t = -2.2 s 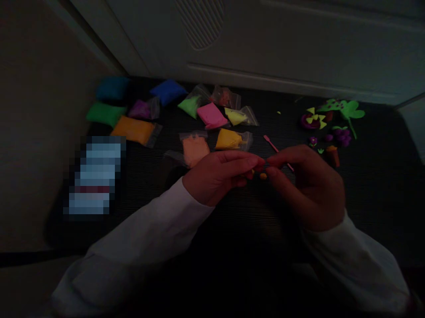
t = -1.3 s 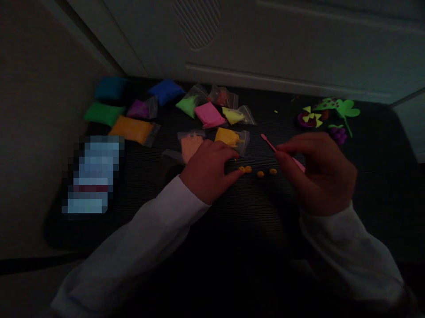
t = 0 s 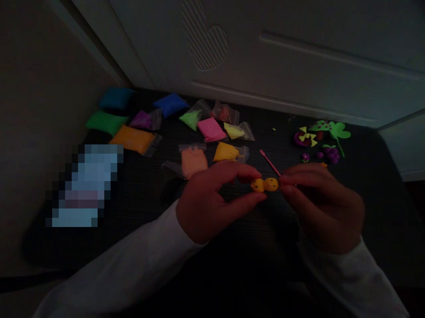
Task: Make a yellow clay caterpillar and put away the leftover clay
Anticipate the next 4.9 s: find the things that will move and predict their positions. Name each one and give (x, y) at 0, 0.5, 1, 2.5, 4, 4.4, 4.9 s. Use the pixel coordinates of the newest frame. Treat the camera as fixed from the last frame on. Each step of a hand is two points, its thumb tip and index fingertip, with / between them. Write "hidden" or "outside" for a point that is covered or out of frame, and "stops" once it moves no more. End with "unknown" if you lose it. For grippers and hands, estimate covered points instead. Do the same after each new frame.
yellow clay caterpillar body: (264, 185) (265, 184) (260, 184) (257, 180) (259, 182) (259, 182) (253, 175)
left hand: (263, 197)/(261, 178) (262, 197)/(260, 179) (264, 195)/(268, 176) (260, 189)/(263, 175) (259, 190)/(264, 176) (259, 190)/(264, 177) (255, 183)/(259, 170)
right hand: (278, 190)/(279, 184) (279, 189)/(279, 182) (275, 189)/(274, 182) (279, 195)/(273, 180) (285, 191)/(275, 183) (284, 190)/(274, 180) (272, 189)/(269, 175)

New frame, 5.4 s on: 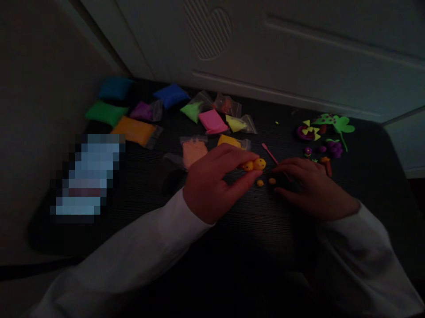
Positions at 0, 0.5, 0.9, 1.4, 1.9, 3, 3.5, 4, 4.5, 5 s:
yellow clay caterpillar body: (254, 164) (254, 165) (254, 165) (254, 165) (255, 167) (255, 171) (260, 176) stops
yellow clay ball: (272, 181) (272, 181) (272, 181) (272, 181) (272, 181) (275, 175) (281, 175) (278, 175) stops
left hand: (256, 172)/(259, 160) (257, 173)/(259, 160) (257, 174)/(259, 160) (256, 173)/(258, 160) (257, 175)/(261, 162) (257, 179)/(262, 169) (261, 183)/(266, 172) stops
right hand: (277, 188)/(271, 173) (268, 188)/(261, 174) (263, 183)/(261, 176) (267, 186)/(267, 172) (274, 186)/(270, 177) (277, 182)/(272, 174) (280, 186)/(277, 173) (277, 186)/(274, 173) stops

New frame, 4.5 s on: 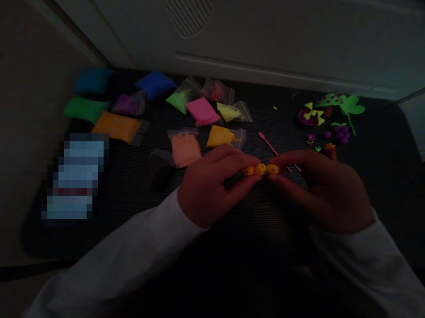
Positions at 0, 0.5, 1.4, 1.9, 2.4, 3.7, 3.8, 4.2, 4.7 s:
yellow clay caterpillar body: (255, 170) (255, 169) (256, 166) (252, 161) (246, 156) (251, 162) stops
yellow clay ball: (273, 170) (272, 168) (273, 166) (268, 158) (261, 155) (264, 163) (264, 164) (264, 164) (264, 160)
small yellow clay ball: (257, 171) (257, 171) (257, 171) (257, 171) (256, 170) (274, 163) (273, 164) (273, 164) (276, 161)
left hand: (257, 177)/(260, 164) (257, 177)/(260, 164) (253, 174)/(255, 160) (251, 171)/(251, 153) (244, 164)/(245, 151) (245, 168)/(249, 157) stops
right hand: (273, 180)/(270, 166) (272, 179)/(269, 165) (274, 177)/(270, 163) (277, 172)/(275, 151) (263, 175)/(255, 167) (278, 174)/(275, 165) (277, 174)/(274, 165) (277, 174)/(273, 165) (278, 170)/(276, 162)

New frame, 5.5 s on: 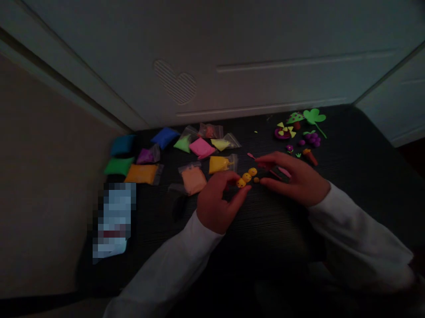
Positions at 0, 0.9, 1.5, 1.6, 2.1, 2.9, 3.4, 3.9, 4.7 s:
yellow clay caterpillar body: (244, 179) (254, 184) (254, 182) (254, 182) (253, 181) (247, 179) (245, 181) (245, 181) (242, 176)
yellow clay ball: (252, 172) (264, 178) (265, 177) (266, 177) (264, 177) (258, 176) (256, 178) (256, 178) (249, 169)
left hand: (247, 187)/(240, 179) (251, 195)/(249, 182) (253, 195)/(248, 176) (252, 194)/(248, 176) (252, 194)/(249, 177) (251, 191)/(246, 173) (249, 189)/(247, 175) (249, 189)/(248, 176) (244, 186)/(240, 174)
right hand: (262, 184)/(256, 163) (262, 191)/(254, 179) (261, 189)/(254, 178) (261, 189)/(254, 177) (260, 189)/(253, 177) (259, 187)/(255, 173) (259, 188)/(256, 177) (258, 189)/(256, 177) (263, 175)/(260, 158)

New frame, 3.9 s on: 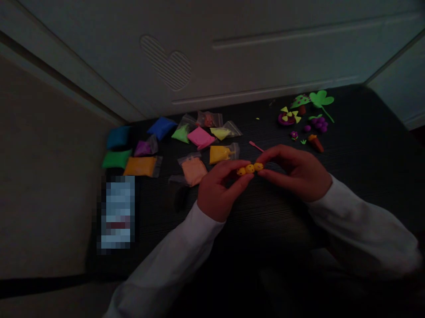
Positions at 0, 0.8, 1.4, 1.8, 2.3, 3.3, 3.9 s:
yellow clay ball: (258, 166) (251, 157) (246, 166) (251, 166) stops
left hand: (251, 178)/(250, 164) (246, 175)/(242, 163) (248, 180)/(242, 174) (247, 180)/(240, 172) (224, 166)/(228, 145) (232, 170)/(231, 170) (241, 170)/(242, 166)
right hand: (261, 177)/(258, 165) (266, 163)/(262, 145) (265, 161)/(261, 150) (265, 162)/(260, 151) (267, 157)/(261, 153) (265, 160)/(259, 154) (251, 177)/(250, 171)

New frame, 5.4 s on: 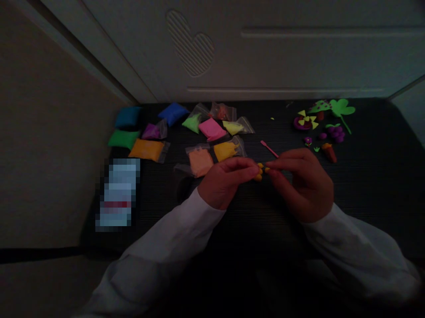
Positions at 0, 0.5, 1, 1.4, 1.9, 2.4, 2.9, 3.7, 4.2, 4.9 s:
left hand: (260, 171)/(257, 169) (257, 167)/(257, 164) (258, 169)/(258, 161) (259, 170)/(255, 164) (262, 173)/(260, 169) (263, 174)/(267, 170) (262, 170)/(270, 163) (260, 173)/(260, 172) (254, 169)/(254, 170) (243, 171)/(244, 170)
right hand: (273, 176)/(267, 165) (273, 175)/(268, 165) (273, 174)/(268, 164) (274, 174)/(267, 165) (272, 177)/(267, 167) (269, 176)/(263, 168) (271, 174)/(266, 166) (266, 174)/(263, 173) (275, 167)/(273, 165) (286, 153)/(285, 157)

